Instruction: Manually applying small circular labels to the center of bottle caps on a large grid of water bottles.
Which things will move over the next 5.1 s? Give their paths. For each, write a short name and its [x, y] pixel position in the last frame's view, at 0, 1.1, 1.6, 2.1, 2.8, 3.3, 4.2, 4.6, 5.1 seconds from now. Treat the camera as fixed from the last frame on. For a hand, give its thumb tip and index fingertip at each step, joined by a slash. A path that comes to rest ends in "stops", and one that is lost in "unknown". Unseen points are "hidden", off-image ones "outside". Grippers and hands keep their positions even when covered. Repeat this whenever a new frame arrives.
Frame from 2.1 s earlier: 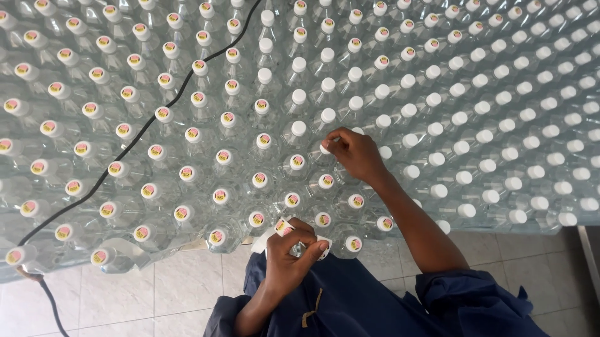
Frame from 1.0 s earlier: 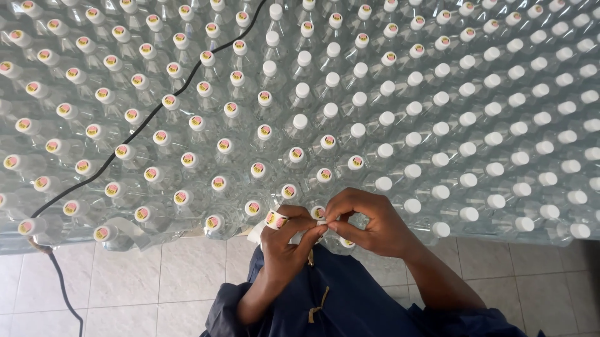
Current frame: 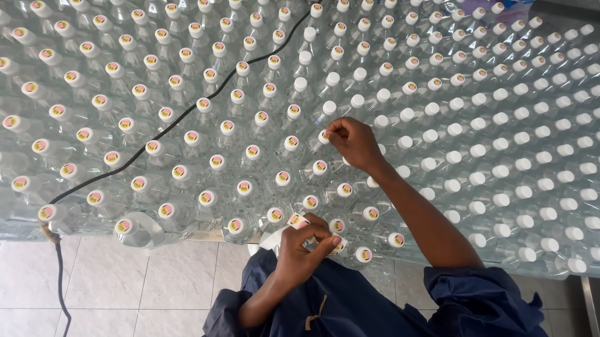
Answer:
round pink and yellow sticker: hidden hidden [344, 228] [368, 151] [356, 129] stops
round pink and yellow sticker: hidden hidden hidden hidden hidden hidden [349, 226] [358, 222] [381, 149]
left hand: [337, 239]/[332, 246] [332, 230]/[328, 233] [341, 232]/[343, 226] [341, 231]/[337, 233] [339, 229]/[335, 235] [341, 229]/[337, 235] [343, 235]/[343, 220] [349, 233]/[341, 233] [346, 236]/[339, 241]
right hand: [326, 133]/[329, 135] [343, 234]/[340, 228] [352, 229]/[346, 224] [370, 153]/[366, 154] [358, 127]/[360, 129] [354, 118]/[353, 122] [350, 230]/[348, 217] [364, 224]/[362, 220] [384, 150]/[383, 150]

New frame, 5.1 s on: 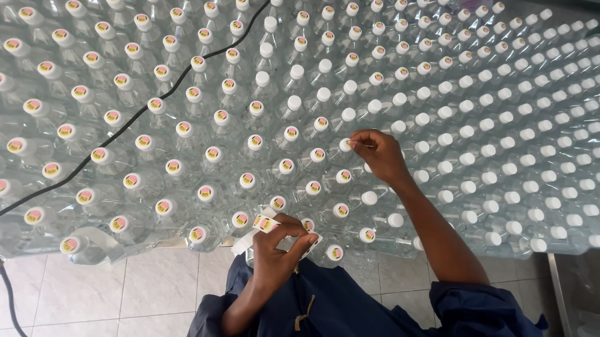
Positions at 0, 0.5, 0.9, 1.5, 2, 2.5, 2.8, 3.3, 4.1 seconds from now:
white strip of round stickers: [265, 224] [266, 220] [271, 221] [283, 228] [276, 227] [274, 227] [279, 230] [273, 223] [273, 222]
round pink and yellow sticker: hidden hidden hidden hidden [327, 234] [335, 230] [358, 143] [364, 129] [350, 112]
left hand: [314, 236]/[308, 242] [314, 234]/[308, 240] [319, 236]/[313, 240] [322, 248]/[315, 254] [322, 238]/[315, 232] [326, 240]/[317, 236] [328, 246]/[322, 243] [321, 238]/[316, 237] [320, 239]/[317, 241]
right hand: [353, 144]/[352, 144] [351, 144]/[351, 145] [349, 138]/[354, 135] [355, 132]/[356, 139] [327, 239]/[325, 232] [339, 225]/[334, 222] [366, 144]/[365, 147] [365, 132]/[364, 132] [353, 111]/[354, 113]

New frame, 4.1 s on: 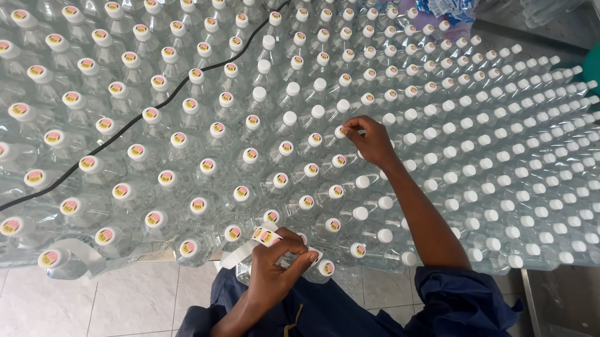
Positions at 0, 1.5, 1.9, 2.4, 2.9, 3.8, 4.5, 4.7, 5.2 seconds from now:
round pink and yellow sticker: hidden hidden [310, 242] [332, 120] [320, 110] stops
left hand: [314, 254]/[310, 256] [308, 243]/[303, 245] [307, 248]/[309, 237] [315, 265]/[310, 263] [312, 264]/[306, 265] [312, 257]/[304, 258] [303, 244]/[299, 244] [309, 243]/[308, 225] [303, 240]/[309, 230]
right hand: [345, 129]/[345, 131] [314, 247]/[311, 237] [314, 245]/[312, 237] [333, 122]/[333, 122] [323, 108]/[324, 109] [318, 105]/[318, 110] [306, 248]/[306, 238] [314, 241]/[313, 227] [316, 242]/[314, 236]

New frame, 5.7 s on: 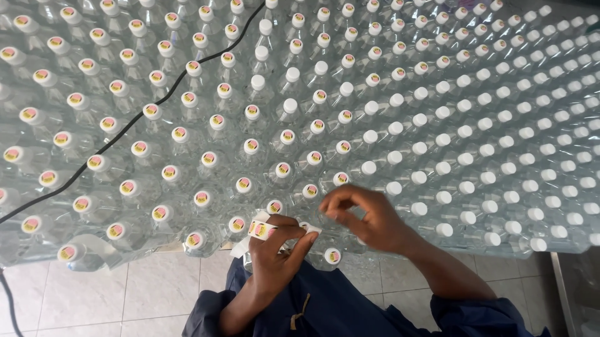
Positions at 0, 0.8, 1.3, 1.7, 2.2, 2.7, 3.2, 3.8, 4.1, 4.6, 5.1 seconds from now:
white strip of round stickers: [261, 229] [258, 229] [257, 228] [257, 226] [258, 225] [266, 221] [267, 231] [273, 235] stops
round pink and yellow sticker: [322, 209] [374, 134] stops
round pink and yellow sticker: hidden hidden hidden hidden hidden hidden [318, 233] [404, 189] [397, 188] stops
left hand: [314, 235]/[304, 234] [309, 237]/[300, 238] [308, 232]/[299, 236] [307, 230]/[298, 234] [309, 232]/[299, 235] [316, 232]/[308, 239] [312, 239]/[316, 229] [327, 252]/[317, 250] [333, 251]/[321, 251] [327, 250]/[317, 252] [326, 250]/[317, 252]
right hand: [333, 209]/[331, 210] [376, 133]/[377, 136] [374, 134]/[375, 137] [374, 135]/[376, 137] [370, 130]/[371, 135] [337, 217]/[333, 200] [323, 236]/[318, 223] [407, 188]/[404, 187] [400, 187]/[397, 189] [394, 185]/[405, 169] [398, 187]/[392, 185]

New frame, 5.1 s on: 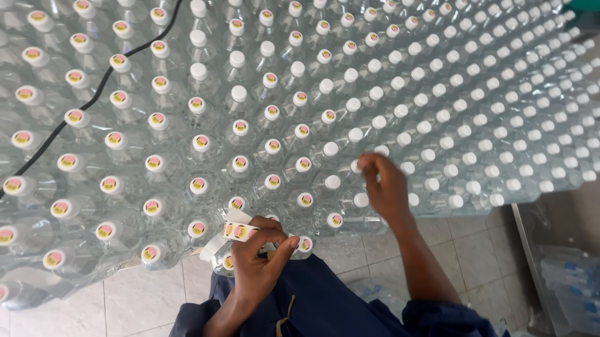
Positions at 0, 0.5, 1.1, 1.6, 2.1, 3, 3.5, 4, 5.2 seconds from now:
white strip of round stickers: [239, 231] [243, 238] [243, 243] [241, 241] [242, 239] [242, 238] [238, 236] [234, 236] [252, 237]
round pink and yellow sticker: hidden [299, 242] [344, 189] [334, 184] stops
round pink and yellow sticker: hidden hidden hidden hidden hidden [298, 240] [336, 151] stops
left hand: [296, 242]/[288, 245] [298, 252]/[294, 234] [303, 256]/[291, 256] [300, 255]/[289, 256] [300, 254]/[289, 254] [292, 244]/[294, 236] [296, 245]/[288, 247] [290, 244]/[283, 245] [303, 255]/[303, 248]
right hand: [364, 168]/[358, 167] [306, 249]/[303, 233] [346, 197]/[343, 194] [337, 184]/[337, 184] [335, 177]/[334, 181] [300, 241]/[299, 232] [339, 152]/[340, 151] [333, 150]/[335, 150] [310, 254]/[308, 245]

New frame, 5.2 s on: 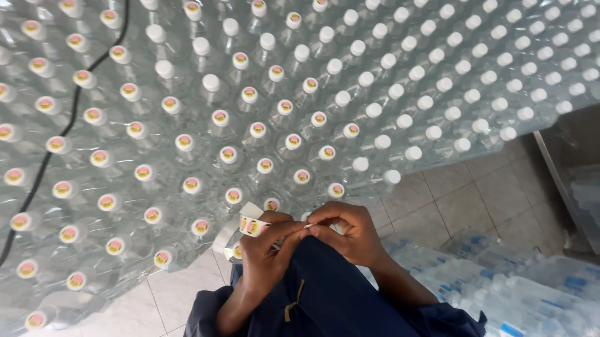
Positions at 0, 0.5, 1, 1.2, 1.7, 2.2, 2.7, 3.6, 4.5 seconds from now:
white strip of round stickers: [251, 226] [256, 227] [249, 225] [251, 222] [256, 220] [267, 219] [270, 215] [272, 211] [246, 231]
round pink and yellow sticker: [308, 226] [365, 164] stops
round pink and yellow sticker: hidden hidden hidden hidden hidden [325, 216] [390, 176] stops
left hand: [305, 232]/[305, 225] [313, 236]/[301, 238] [307, 232]/[298, 237] [308, 230]/[298, 235] [313, 226]/[302, 232] [320, 224]/[321, 215] [330, 225]/[318, 226] [330, 219]/[319, 223] [298, 231]/[291, 222]
right hand: [312, 230]/[310, 221] [368, 167]/[368, 166] [361, 163]/[363, 163] [358, 161]/[379, 136] [330, 217]/[328, 200] [330, 223]/[329, 213] [391, 186]/[389, 184] [394, 175]/[412, 161] [305, 222]/[298, 212]

